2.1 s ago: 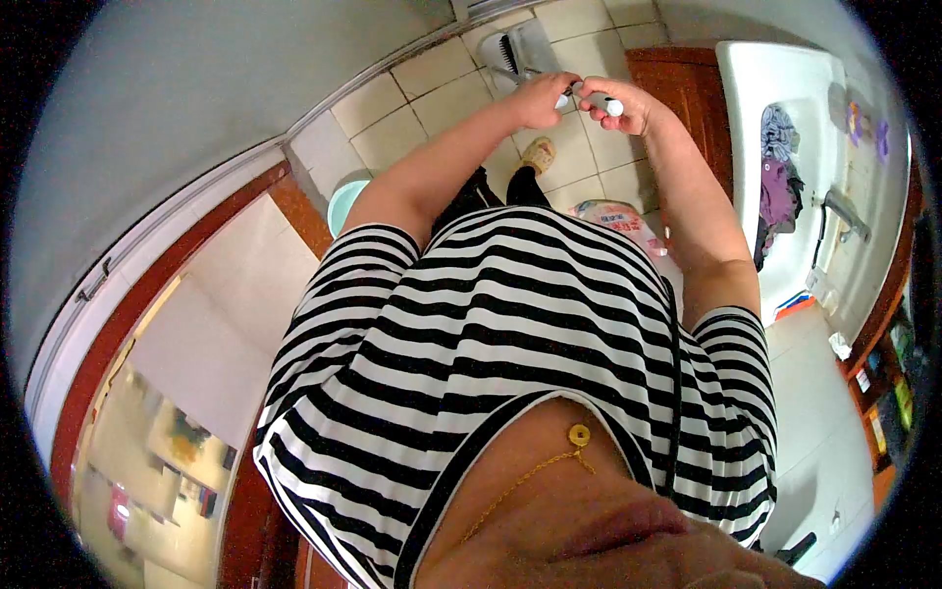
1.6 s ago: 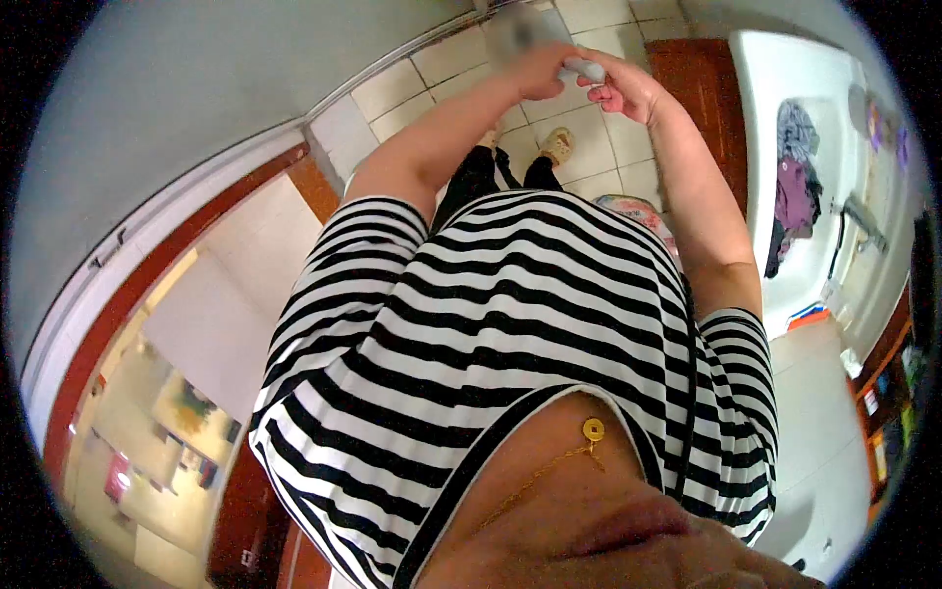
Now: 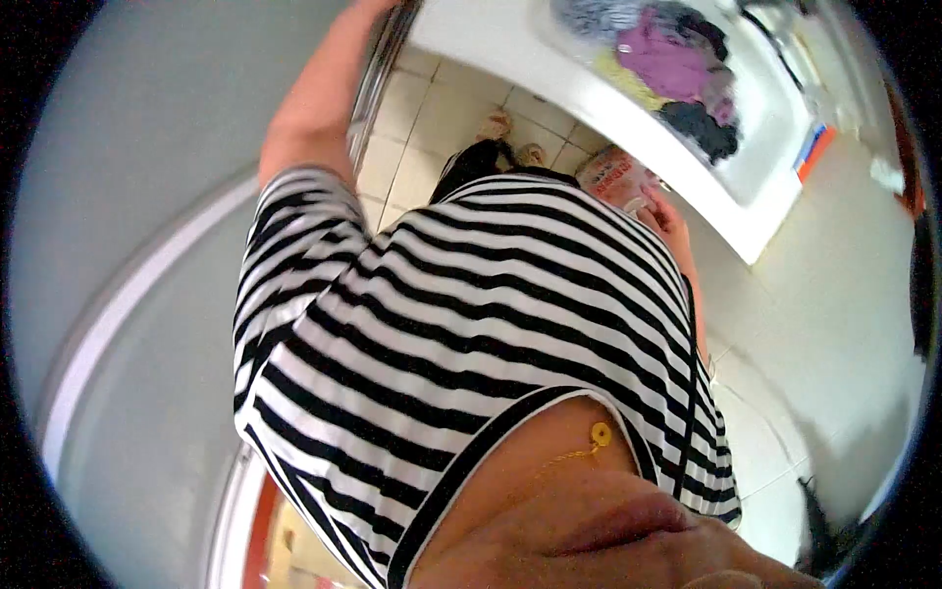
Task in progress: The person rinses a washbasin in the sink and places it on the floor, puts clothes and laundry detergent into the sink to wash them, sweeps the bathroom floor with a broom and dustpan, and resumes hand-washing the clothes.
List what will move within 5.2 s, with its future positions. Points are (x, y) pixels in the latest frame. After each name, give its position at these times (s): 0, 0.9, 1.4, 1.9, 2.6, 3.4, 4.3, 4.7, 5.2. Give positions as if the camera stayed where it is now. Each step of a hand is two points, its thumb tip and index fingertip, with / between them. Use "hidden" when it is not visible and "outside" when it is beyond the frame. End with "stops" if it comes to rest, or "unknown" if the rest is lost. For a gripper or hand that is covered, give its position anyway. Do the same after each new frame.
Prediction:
blue-and-white striped garment: (596, 18) outside (602, 2) outside (643, 52) (635, 19) outside (626, 14) (654, 14)
bundle of purple, green and dark clothes: (674, 77) (650, 68) (678, 88) (637, 69) (680, 100) (660, 84) (677, 91) (669, 83) (670, 102)

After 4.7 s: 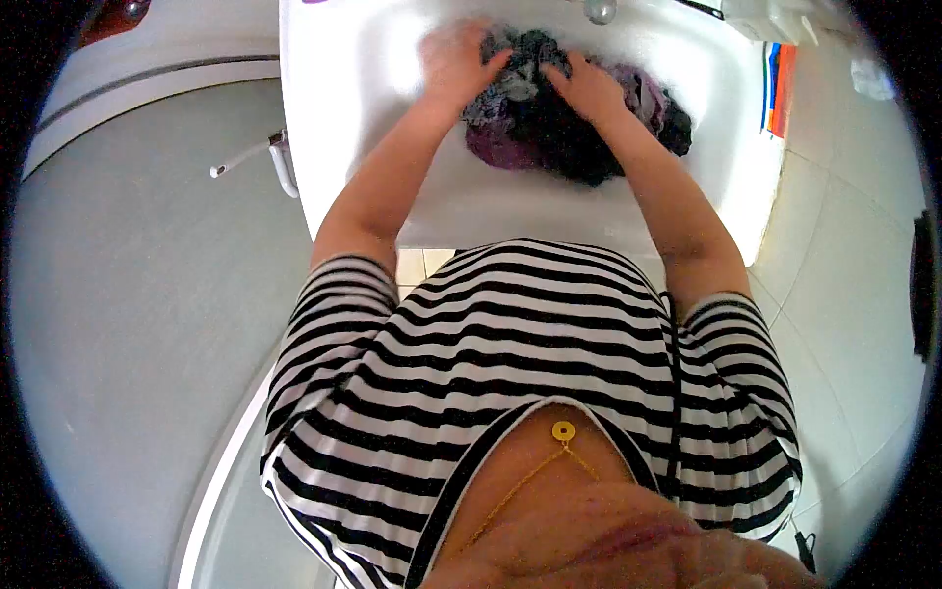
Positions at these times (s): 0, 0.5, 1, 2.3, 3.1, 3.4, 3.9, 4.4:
blue-and-white striped garment: (493, 81) (518, 68) (486, 56) (493, 87) (535, 129) (536, 176) (493, 114) (519, 123)
bundle of purple, green and dark clothes: (577, 118) (587, 141) (592, 125) (599, 112) (608, 120) (603, 130) (590, 116) (603, 115)
left hand: (498, 44)/(474, 24) (609, 80)/(590, 56) (540, 84)/(517, 63) (569, 138)/(558, 115) (550, 55)/(545, 38) (584, 145)/(583, 107) (566, 89)/(566, 65) (562, 47)/(555, 45)
right hand: (550, 67)/(573, 68) (598, 63)/(595, 59) (558, 118)/(562, 83) (557, 162)/(570, 139) (639, 49)/(632, 55) (613, 127)/(610, 96) (586, 101)/(595, 80) (662, 49)/(646, 53)

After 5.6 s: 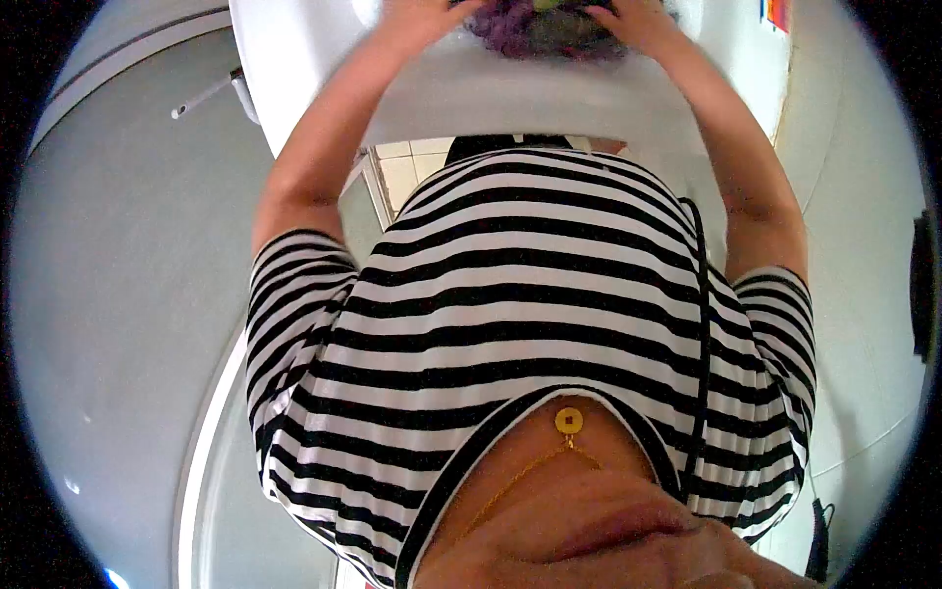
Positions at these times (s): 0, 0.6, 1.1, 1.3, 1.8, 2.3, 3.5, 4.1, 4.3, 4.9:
blue-and-white striped garment: hidden (391, 16) (391, 16) (385, 1) outside outside outside outside outside outside
bundle of purple, green and dark clothes: (545, 27) (533, 9) (560, 16) (530, 51) outside outside outside outside outside outside
left hand: outside (569, 85)/(561, 36) (539, 3)/outside outside outside outside outside outside outside outside
right hand: (593, 8)/outside (633, 31)/(639, 2) (634, 19)/outside outside (552, 7)/outside outside outside outside (516, 19)/outside outside

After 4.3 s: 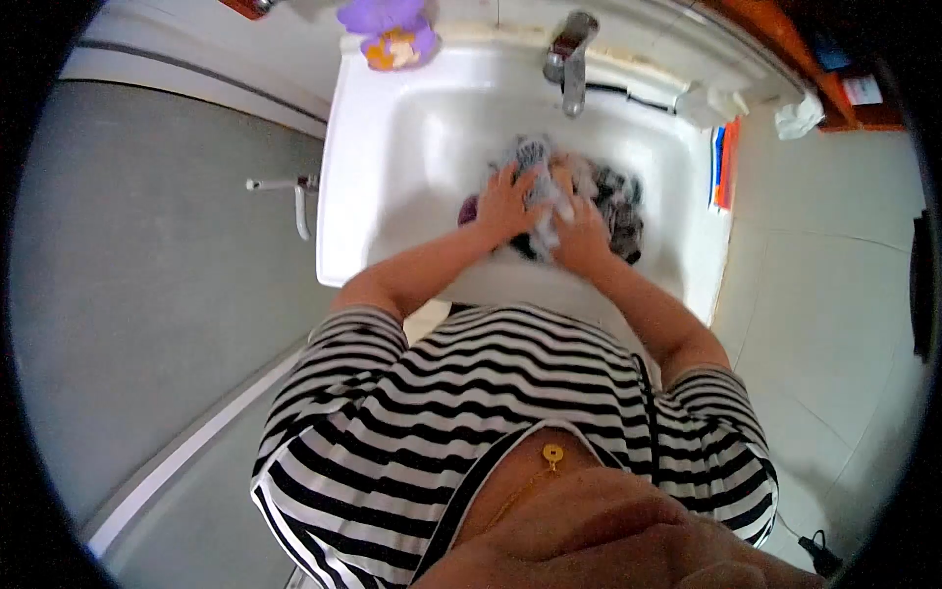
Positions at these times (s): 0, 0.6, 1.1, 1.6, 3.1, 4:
blue-and-white striped garment: (530, 169) (518, 142) (503, 154) (493, 144) (495, 178) (534, 182)
bundle of purple, green and dark clothes: (589, 214) (550, 213) (561, 213) (563, 210) (604, 208) (613, 190)
left hand: (541, 197)/(532, 162) (508, 141)/(500, 143) (470, 166)/(462, 130) (464, 120)/(466, 106) (482, 189)/(473, 149) (542, 215)/(551, 195)
right hand: (553, 239)/(555, 206) (561, 163)/(562, 159) (582, 227)/(581, 211) (496, 244)/(485, 232) (658, 202)/(661, 198) (504, 177)/(501, 169)

